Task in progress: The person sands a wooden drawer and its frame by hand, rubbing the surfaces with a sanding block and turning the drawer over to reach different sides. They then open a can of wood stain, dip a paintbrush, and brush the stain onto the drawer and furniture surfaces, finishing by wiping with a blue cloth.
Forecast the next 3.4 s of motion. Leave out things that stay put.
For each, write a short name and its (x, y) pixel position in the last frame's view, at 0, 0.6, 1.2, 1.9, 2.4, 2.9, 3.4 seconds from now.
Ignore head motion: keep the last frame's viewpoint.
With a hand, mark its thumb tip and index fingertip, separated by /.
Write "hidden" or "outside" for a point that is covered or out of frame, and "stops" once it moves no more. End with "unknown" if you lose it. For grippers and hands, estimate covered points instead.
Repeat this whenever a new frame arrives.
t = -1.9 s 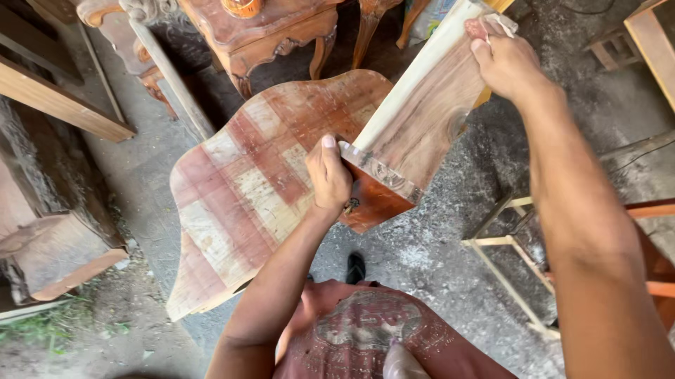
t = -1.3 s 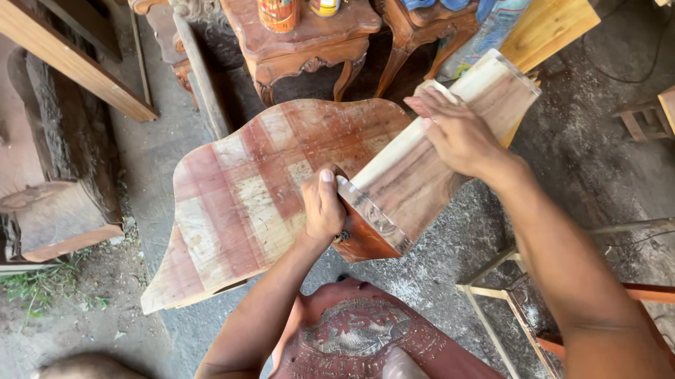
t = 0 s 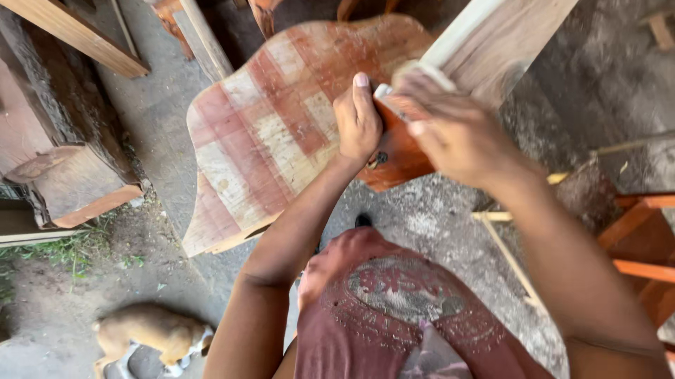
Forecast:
wooden drawer with metal handle: (454, 79) (428, 105) (431, 108) (359, 110) (354, 108) (383, 116) (387, 121)
folded reddish sandpaper: (417, 84) (478, 76) (492, 97) (531, 168) (470, 158) (484, 185) (481, 203)
left hand: (361, 79)/(370, 97) (407, 181)/(368, 153) (384, 160)/(373, 164) (275, 141)/(277, 156) (272, 132)/(274, 146) (298, 128)/(300, 146) (354, 216)/(340, 179)
right hand: (416, 116)/(403, 88) (475, 100)/(468, 73) (478, 114)/(479, 87) (522, 185)/(510, 190) (466, 173)/(463, 175) (479, 198)/(473, 203) (477, 213)/(476, 208)

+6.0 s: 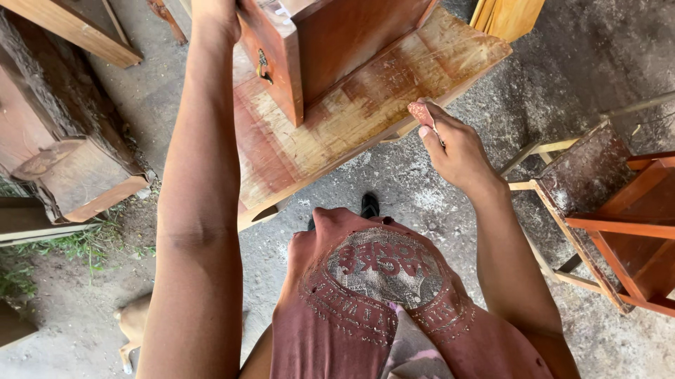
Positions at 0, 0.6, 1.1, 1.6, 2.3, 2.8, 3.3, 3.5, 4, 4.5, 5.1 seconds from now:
wooden drawer with metal handle: hidden hidden outside outside outside (420, 7) (433, 25) (430, 33) (452, 50) (452, 47) (452, 72)
folded reddish sandpaper: (423, 115) (420, 129) (426, 145) (409, 138) (435, 132) (340, 35) (403, 39) outside (438, 40) (409, 49) outside
right hand: (424, 128)/(419, 109) (424, 141)/(415, 123) (428, 155)/(432, 150) (412, 149)/(420, 150) (432, 146)/(426, 128) (333, 77)/(323, 52) (403, 72)/(392, 43) (514, 10)/(504, 38) (428, 66)/(429, 44) (423, 55)/(419, 28) outside

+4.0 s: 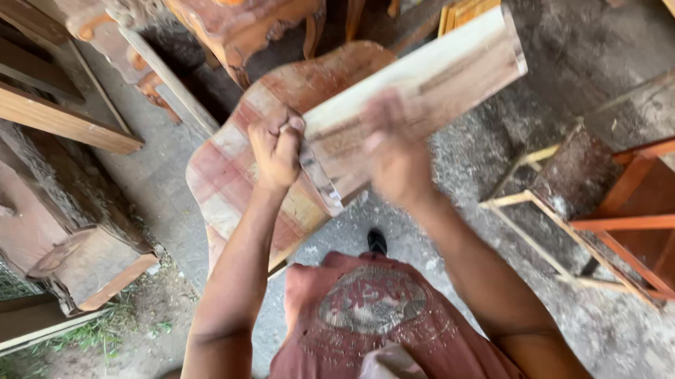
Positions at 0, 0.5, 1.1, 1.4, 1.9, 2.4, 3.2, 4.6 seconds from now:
wooden drawer with metal handle: (406, 105) (406, 103) (410, 125) (407, 119) (395, 103) (392, 93) (397, 106) (390, 132)
folded reddish sandpaper: (388, 107) (368, 113) (473, 43) (511, 22) (328, 124) (291, 116) (332, 131) (469, 82)
left hand: (293, 122)/(295, 130) (284, 126)/(288, 138) (300, 135)/(300, 147) (291, 126)/(290, 144) (264, 100)/(281, 125) (260, 93)/(276, 117) (271, 109)/(286, 126) (348, 102)/(321, 124)
right hand: (384, 130)/(382, 111) (381, 116)/(373, 95) (450, 56)/(464, 31) (463, 59)/(463, 73) (325, 161)/(311, 127) (297, 175)/(280, 137) (326, 154)/(317, 136) (371, 131)/(371, 99)

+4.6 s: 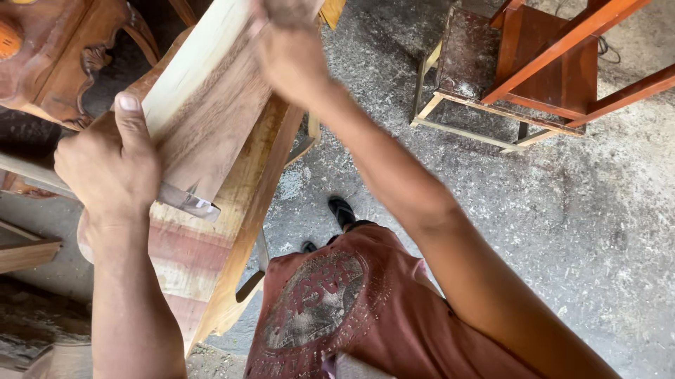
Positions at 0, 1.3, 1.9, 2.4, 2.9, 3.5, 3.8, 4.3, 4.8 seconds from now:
wooden drawer with metal handle: (216, 105) (217, 76) (208, 64) (201, 62) (205, 56) (204, 63) (203, 62) (195, 53) (199, 52)
folded reddish sandpaper: (276, 8) outside outside outside (197, 106) outside (242, 57) outside (186, 95)
left hand: (127, 96)/(134, 134) (106, 89)/(103, 132) (100, 72)/(108, 134) (74, 60)/(96, 130) (69, 55)/(90, 122) (79, 53)/(90, 127) (85, 62)/(90, 132) (90, 70)/(94, 141) (92, 61)/(93, 134)
right hand: (212, 113)/(186, 78) outside/(239, 19) (221, 11)/outside (185, 15)/outside (198, 118)/(182, 88) (257, 25)/(254, 22) (248, 77)/(235, 72) (219, 29)/outside (203, 126)/(181, 104)

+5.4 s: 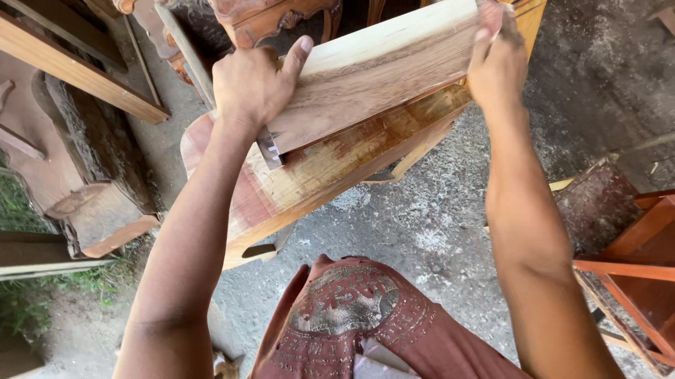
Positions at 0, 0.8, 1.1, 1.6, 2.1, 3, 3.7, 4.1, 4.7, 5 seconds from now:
wooden drawer with metal handle: (374, 76) (374, 83) (395, 134) (362, 145) (360, 132) (357, 128) (353, 131) (348, 126) (367, 84) (360, 64)
folded reddish sandpaper: (494, 19) (487, 21) (513, 71) (461, 211) (446, 203) (408, 193) (404, 199) (417, 209) (480, 81) (318, 87)
left hand: (307, 42)/(269, 87) (313, 69)/(270, 84) (346, 175)/(300, 146) (335, 229)/(323, 221) (298, 197)/(281, 171) (280, 115)/(279, 91) (300, 232)/(304, 189) (307, 206)/(294, 197) (268, 49)/(268, 92) (237, 13)/(275, 57)
right hand: (468, 32)/(468, 27) (471, 33)/(473, 15) (487, 95)/(499, 66) (454, 220)/(454, 210) (444, 216)/(444, 194) (400, 204)/(410, 180) (398, 207)/(406, 187) (409, 217)/(418, 197) (456, 105)/(471, 78) (322, 115)/(316, 103)

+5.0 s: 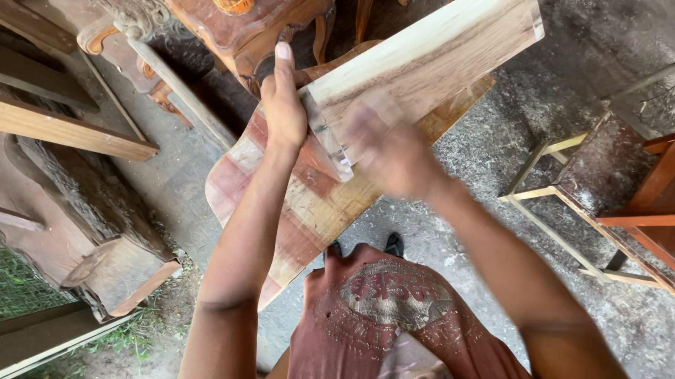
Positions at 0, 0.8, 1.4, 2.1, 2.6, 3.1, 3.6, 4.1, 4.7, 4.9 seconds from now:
wooden drawer with metal handle: (417, 84) (396, 52) (400, 55) (401, 61) (393, 60) (421, 79) (345, 96) (409, 107) (374, 127) (373, 129)
folded reddish sandpaper: (369, 114) (302, 76) outside outside (405, 33) (556, 82) (553, 190) (510, 163) (483, 180) (453, 170)
left hand: (279, 54)/(317, 89) (243, 40)/(299, 65) (288, 52)/(289, 80) (280, 55)/(286, 87) (264, 47)/(278, 72) (310, 86)/(311, 116) (246, 51)/(267, 49) (332, 56)/(328, 92) (353, 216)/(333, 212) (351, 218)/(338, 218)
right hand: (378, 141)/(370, 130) (326, 96)/(303, 54) (408, 13)/(410, 9) outside/(476, 14) (387, 43)/(379, 21) (545, 94)/(540, 90) (551, 199)/(537, 196) (515, 173)/(503, 171) (475, 192)/(474, 185) (448, 184)/(450, 168)

